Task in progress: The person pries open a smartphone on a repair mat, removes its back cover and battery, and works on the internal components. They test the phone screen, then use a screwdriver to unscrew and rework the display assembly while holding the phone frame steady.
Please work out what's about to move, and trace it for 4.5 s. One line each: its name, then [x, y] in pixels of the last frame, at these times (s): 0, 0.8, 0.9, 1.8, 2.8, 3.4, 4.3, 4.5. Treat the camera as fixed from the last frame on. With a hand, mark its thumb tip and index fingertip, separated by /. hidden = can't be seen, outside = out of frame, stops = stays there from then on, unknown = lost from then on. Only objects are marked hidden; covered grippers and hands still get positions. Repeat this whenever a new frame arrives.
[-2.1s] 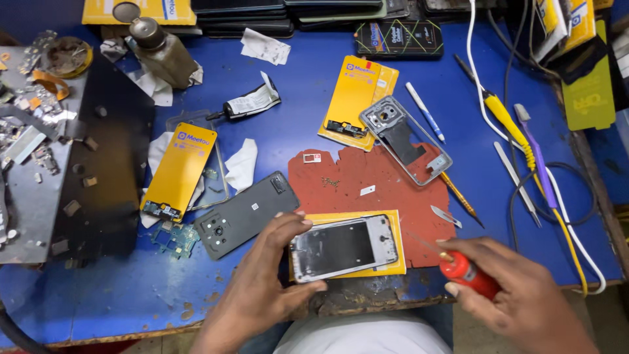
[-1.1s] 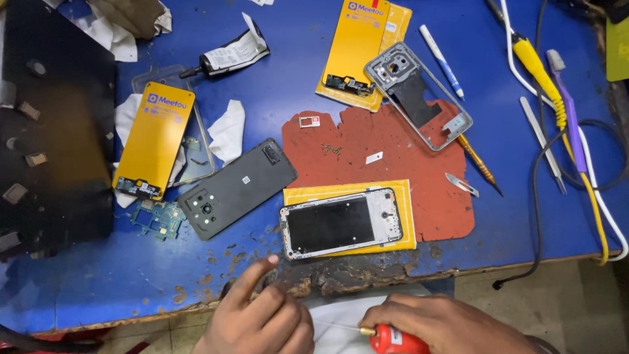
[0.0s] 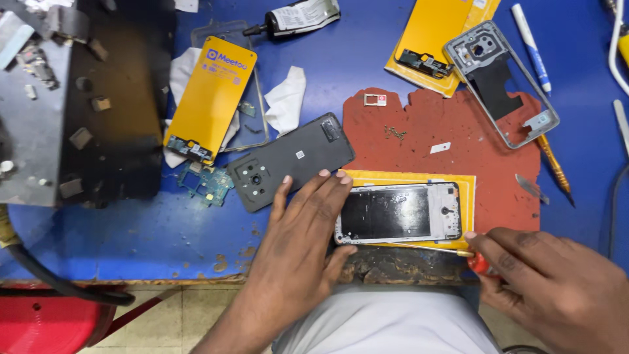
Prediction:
silver phone chassis with black center panel: [397, 212] [397, 218] [397, 217] [394, 218] [397, 208] [386, 195] stops
red electric screwdriver-like tool: [481, 264] [496, 267] [491, 266] [450, 265] [433, 273] [440, 315] [432, 314] [446, 304]
left hand: [348, 255]/[342, 186] [349, 254]/[339, 194] [349, 254]/[339, 194] [347, 253]/[342, 195] [355, 257]/[347, 198] [376, 267]/[344, 223] [381, 268]/[346, 230] [379, 265]/[342, 223]
right hand: [487, 273]/[479, 241] [507, 266]/[490, 243] [500, 268]/[487, 244] [463, 277]/[449, 239] [446, 284]/[434, 245] [436, 331]/[440, 283] [427, 331]/[427, 277] [434, 318]/[439, 267]

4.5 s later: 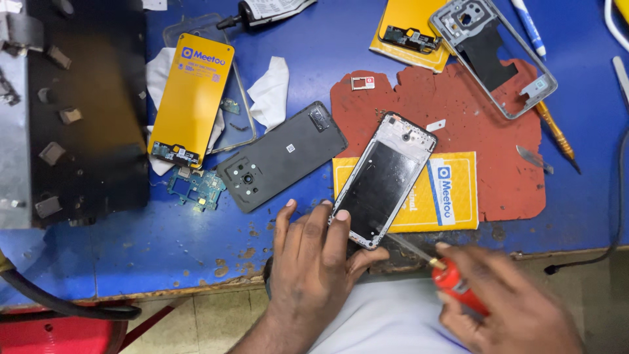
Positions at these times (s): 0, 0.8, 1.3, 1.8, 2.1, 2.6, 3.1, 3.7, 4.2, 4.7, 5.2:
silver phone chassis with black center panel: [382, 181] [350, 180] hidden hidden hidden hidden hidden [296, 284] [391, 215] [385, 201] [381, 201]
red electric screwdriver-like tool: [456, 285] [571, 212] [538, 218] [563, 209] [468, 288] [413, 318] [457, 304] [491, 268] [555, 219] [534, 224] [539, 230]
left hand: [384, 253]/[340, 215] [281, 139]/[317, 93] [386, 172]/[395, 161] [406, 182]/[430, 132] [334, 203]/[347, 184] [255, 185]/[276, 171] [328, 291]/[289, 253] [311, 304]/[285, 254] [397, 258]/[410, 182] [393, 244]/[400, 170] [386, 235]/[395, 167]
right hand: [445, 301]/[446, 249] [536, 221]/[561, 171] [527, 240]/[535, 190] [536, 217]/[549, 179] [452, 325]/[445, 282] [421, 348]/[368, 303] [452, 337]/[420, 306] [472, 286]/[449, 256] [529, 242]/[530, 183] [539, 237]/[530, 196] [546, 240]/[536, 204]

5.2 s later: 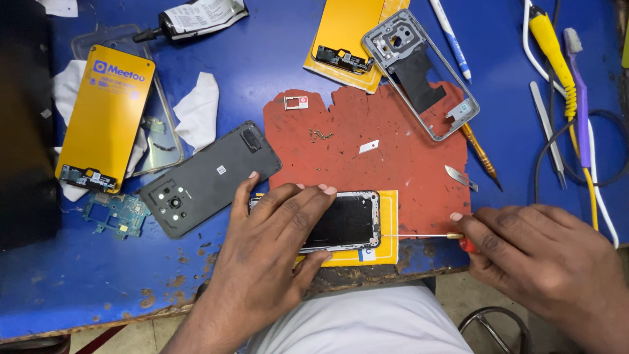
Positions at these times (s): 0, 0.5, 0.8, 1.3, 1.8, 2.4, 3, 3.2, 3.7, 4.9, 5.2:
red electric screwdriver-like tool: [468, 244] [469, 256] [463, 260] [453, 261] [453, 257] [447, 259] [448, 262] [442, 264] [432, 263] [429, 260] [427, 260]
right hand: [474, 253]/[464, 219] [477, 267]/[468, 230] [469, 273]/[460, 231] [458, 273]/[450, 236] [454, 270]/[451, 234] [449, 274]/[445, 233] [454, 278]/[445, 235] [444, 279]/[437, 235] [437, 274]/[430, 236] [434, 274]/[427, 234] [430, 273]/[423, 233]

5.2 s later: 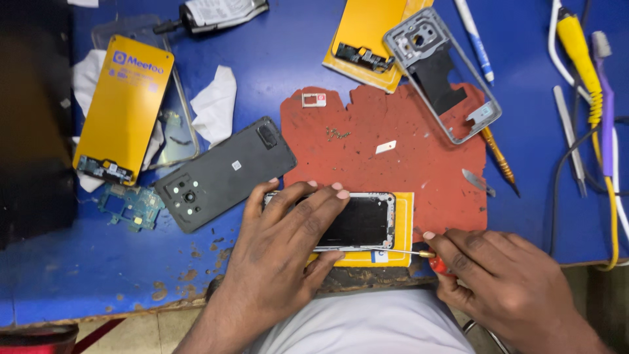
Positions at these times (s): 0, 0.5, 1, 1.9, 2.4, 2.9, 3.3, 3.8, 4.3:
red electric screwdriver-like tool: [438, 264] [433, 266] [431, 263] [428, 264] [427, 267] [424, 267] [419, 269] [415, 273] [410, 279]
left hand: [337, 255]/[338, 194] [336, 254]/[339, 188] [314, 258]/[309, 191] [316, 259]/[310, 191] [318, 260]/[309, 191] [318, 259]/[309, 192] [318, 260]/[309, 193] [315, 260]/[309, 192] [307, 259]/[308, 193]
right hand: [441, 277]/[436, 236] [441, 269]/[429, 232] [435, 274]/[431, 234] [435, 275]/[428, 234] [435, 273]/[427, 236] [431, 278]/[425, 239] [427, 277]/[419, 240] [425, 275]/[420, 244] [420, 277]/[415, 250]

